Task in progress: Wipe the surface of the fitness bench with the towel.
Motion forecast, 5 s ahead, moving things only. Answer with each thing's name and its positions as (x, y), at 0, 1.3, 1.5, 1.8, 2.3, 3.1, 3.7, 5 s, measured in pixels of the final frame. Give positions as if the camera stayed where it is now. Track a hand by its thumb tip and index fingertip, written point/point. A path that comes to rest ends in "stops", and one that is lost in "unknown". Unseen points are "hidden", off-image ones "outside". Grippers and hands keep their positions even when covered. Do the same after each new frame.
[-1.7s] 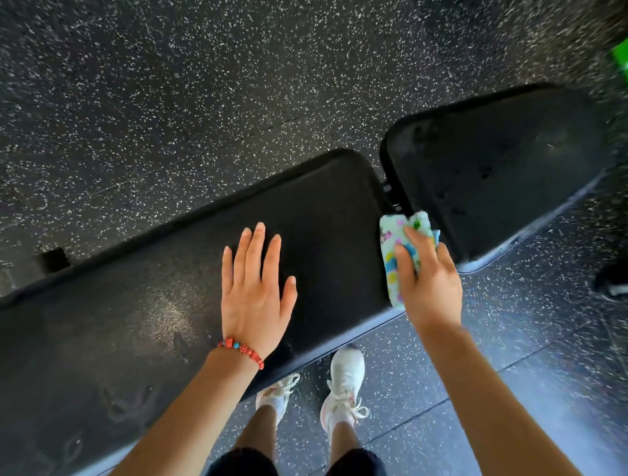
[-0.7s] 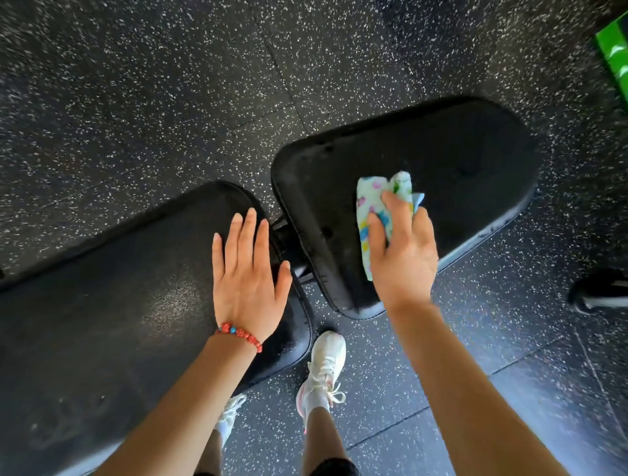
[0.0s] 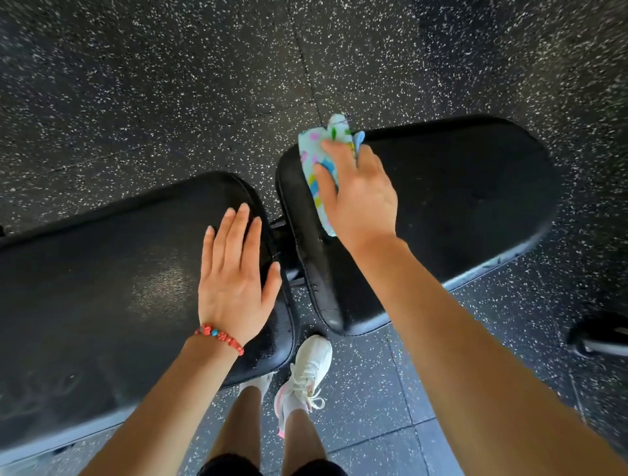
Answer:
light blue polka-dot towel: (327, 167) (419, 232) (527, 220) (409, 277) (413, 328) outside hidden hidden
left hand: (270, 255)/(250, 221) (353, 221)/(337, 181) (354, 224)/(341, 184) (352, 229)/(343, 190) (342, 294)/(333, 248) unknown
right hand: (321, 162)/(329, 139) (421, 226)/(426, 209) (531, 211)/(544, 196) (403, 272)/(411, 256) (413, 313)/(424, 290) unknown

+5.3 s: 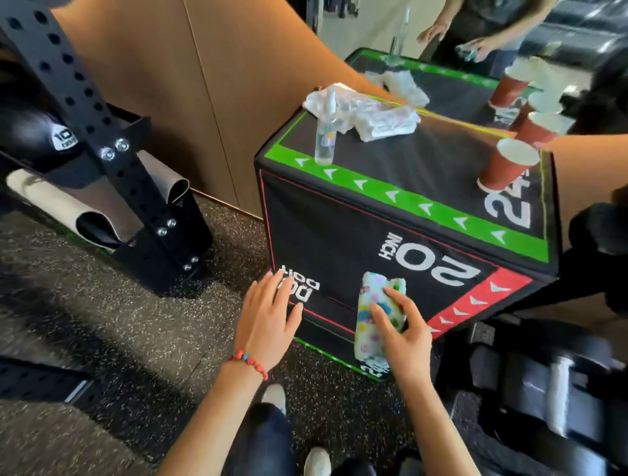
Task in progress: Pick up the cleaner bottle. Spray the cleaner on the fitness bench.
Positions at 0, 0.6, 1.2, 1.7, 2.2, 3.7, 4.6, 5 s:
light blue polka-dot towel: (379, 317) (368, 178) (372, 160) (358, 155) (324, 182) outside outside outside
clear spray bottle: (326, 132) (326, 132) (327, 128) (303, 131) (274, 199) outside outside outside
left hand: (293, 310)/(286, 284) (312, 151)/(304, 139) (335, 118)/(331, 117) (308, 112)/(309, 117) (259, 162)/(278, 189) unknown
right hand: (372, 305)/(381, 291) (367, 174)/(374, 158) (371, 155)/(378, 140) (358, 149)/(364, 134) (319, 177)/(321, 161) outside outside unknown

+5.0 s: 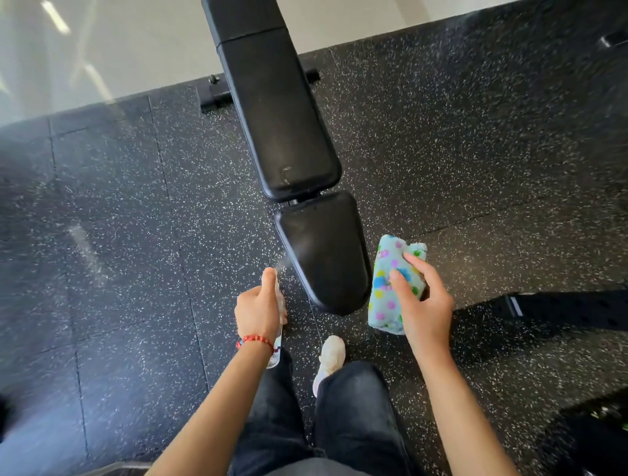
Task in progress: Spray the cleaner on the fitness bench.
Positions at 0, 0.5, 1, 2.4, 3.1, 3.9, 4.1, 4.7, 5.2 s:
light blue polka-dot towel: (395, 285) (305, 193) (286, 132) outside outside outside outside outside outside
clear spray bottle: (277, 322) (201, 206) (196, 155) outside outside outside outside outside outside
left hand: (269, 268)/(286, 308) (199, 159)/(203, 200) (192, 113)/(199, 155) outside outside outside outside outside outside
right hand: (391, 270)/(400, 253) (307, 182)/(316, 164) (287, 122)/(296, 106) outside outside outside outside outside outside

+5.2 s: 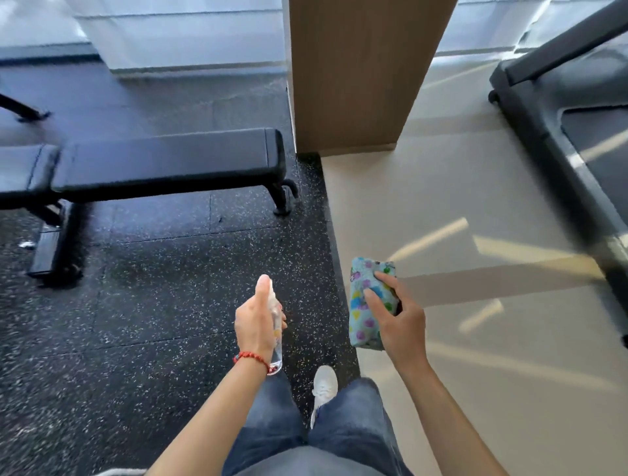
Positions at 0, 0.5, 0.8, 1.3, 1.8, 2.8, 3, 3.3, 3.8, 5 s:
light blue polka-dot towel: (372, 302) (286, 188) (260, 134) (269, 87) (261, 74) (155, 79) (136, 75) (104, 62) (36, 48) outside
clear spray bottle: (275, 329) (210, 204) (189, 154) (217, 115) (211, 110) (96, 115) (75, 111) (47, 105) outside outside
left hand: (263, 276)/(281, 309) (195, 162)/(217, 192) (176, 119)/(198, 147) (205, 89)/(222, 112) (198, 92)/(217, 106) (88, 95)/(108, 113) (64, 94)/(85, 109) (27, 89)/(55, 103) outside outside
right hand: (364, 292)/(372, 277) (281, 181)/(284, 167) (256, 131)/(258, 117) (266, 86)/(267, 75) (258, 75)/(258, 62) (153, 78)/(155, 71) (134, 74)/(135, 66) (100, 62)/(100, 53) (34, 52)/(25, 39) outside

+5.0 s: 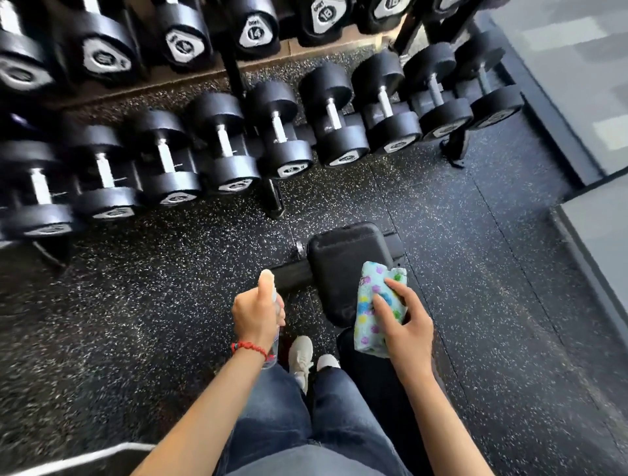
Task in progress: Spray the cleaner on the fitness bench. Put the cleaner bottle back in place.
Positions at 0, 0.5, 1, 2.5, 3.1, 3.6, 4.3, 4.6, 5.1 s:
light blue polka-dot towel: (379, 308) (284, 311) (62, 352) outside outside outside outside outside outside
clear spray bottle: (274, 324) (191, 380) outside outside outside outside outside outside outside
left hand: (266, 271)/(287, 309) (156, 338)/(203, 366) outside/(0, 418) outside outside outside outside outside outside
right hand: (373, 299)/(381, 283) (274, 303)/(272, 288) (56, 345)/(36, 334) outside outside outside outside outside outside

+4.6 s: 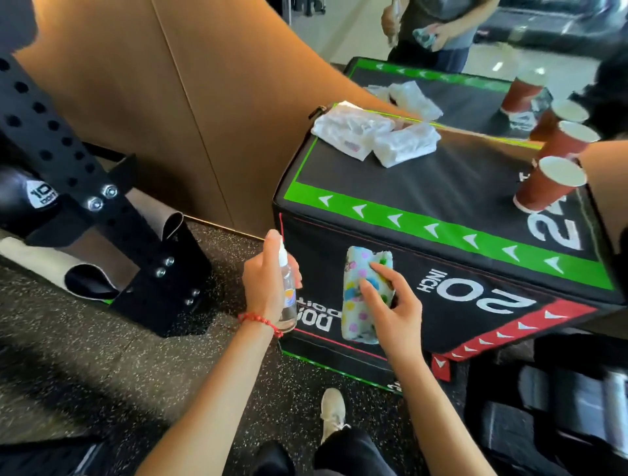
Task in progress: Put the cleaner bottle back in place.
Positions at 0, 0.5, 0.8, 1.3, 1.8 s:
light blue polka-dot towel: (366, 294) (407, 204) (403, 193) (392, 202) (393, 201)
clear spray bottle: (286, 288) (352, 175) (357, 159) (356, 159) (350, 166)
left hand: (275, 233)/(297, 278) (348, 126)/(360, 170) (354, 117)/(367, 154) (355, 127)/(365, 157) (350, 147)/(355, 157)
right hand: (362, 282)/(369, 267) (404, 192)/(411, 179) (401, 182)/(408, 171) (387, 188)/(395, 181) (394, 195)/(405, 181)

